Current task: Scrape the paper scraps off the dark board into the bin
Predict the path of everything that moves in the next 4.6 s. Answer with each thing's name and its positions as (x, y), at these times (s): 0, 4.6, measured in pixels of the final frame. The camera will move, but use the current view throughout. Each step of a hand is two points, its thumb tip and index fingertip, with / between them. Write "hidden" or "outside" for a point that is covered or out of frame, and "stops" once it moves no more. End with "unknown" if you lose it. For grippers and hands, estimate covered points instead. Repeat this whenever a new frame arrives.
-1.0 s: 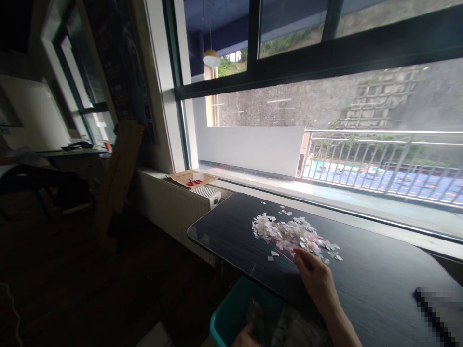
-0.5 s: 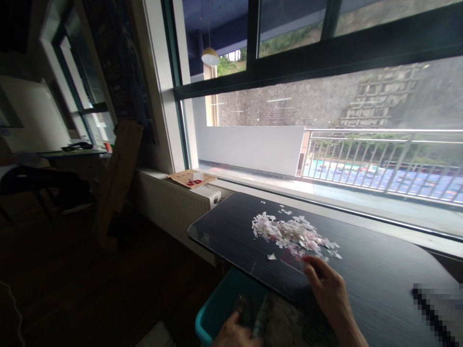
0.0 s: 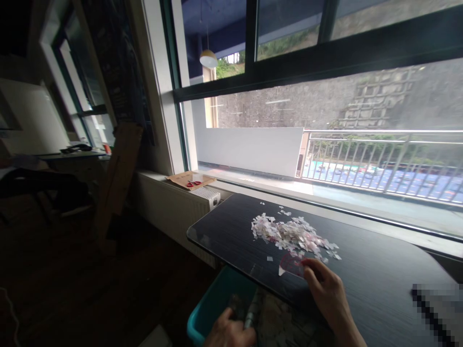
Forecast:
pink transparent plastic scraper: (292, 265) (293, 250)
right hand: (305, 267)/(300, 266) (300, 258)/(296, 256)

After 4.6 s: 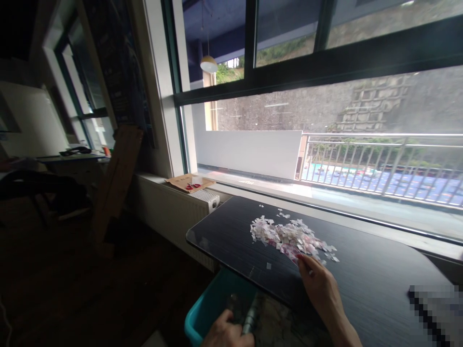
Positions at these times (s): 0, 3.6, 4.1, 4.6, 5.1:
pink transparent plastic scraper: (292, 253) (289, 257) (281, 261) (279, 271) (277, 275)
right hand: (299, 261)/(294, 259) (300, 264)/(294, 261) (292, 267)/(286, 268) (290, 276)/(285, 278) (295, 277)/(289, 277)

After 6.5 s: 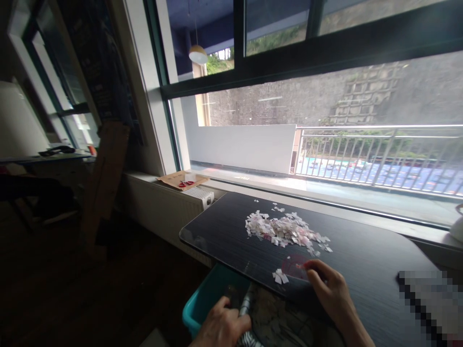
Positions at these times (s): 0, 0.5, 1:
pink transparent plastic scraper: (295, 267) (291, 275) (292, 276)
small clump of white paper scraps: (280, 277) (277, 292) hidden

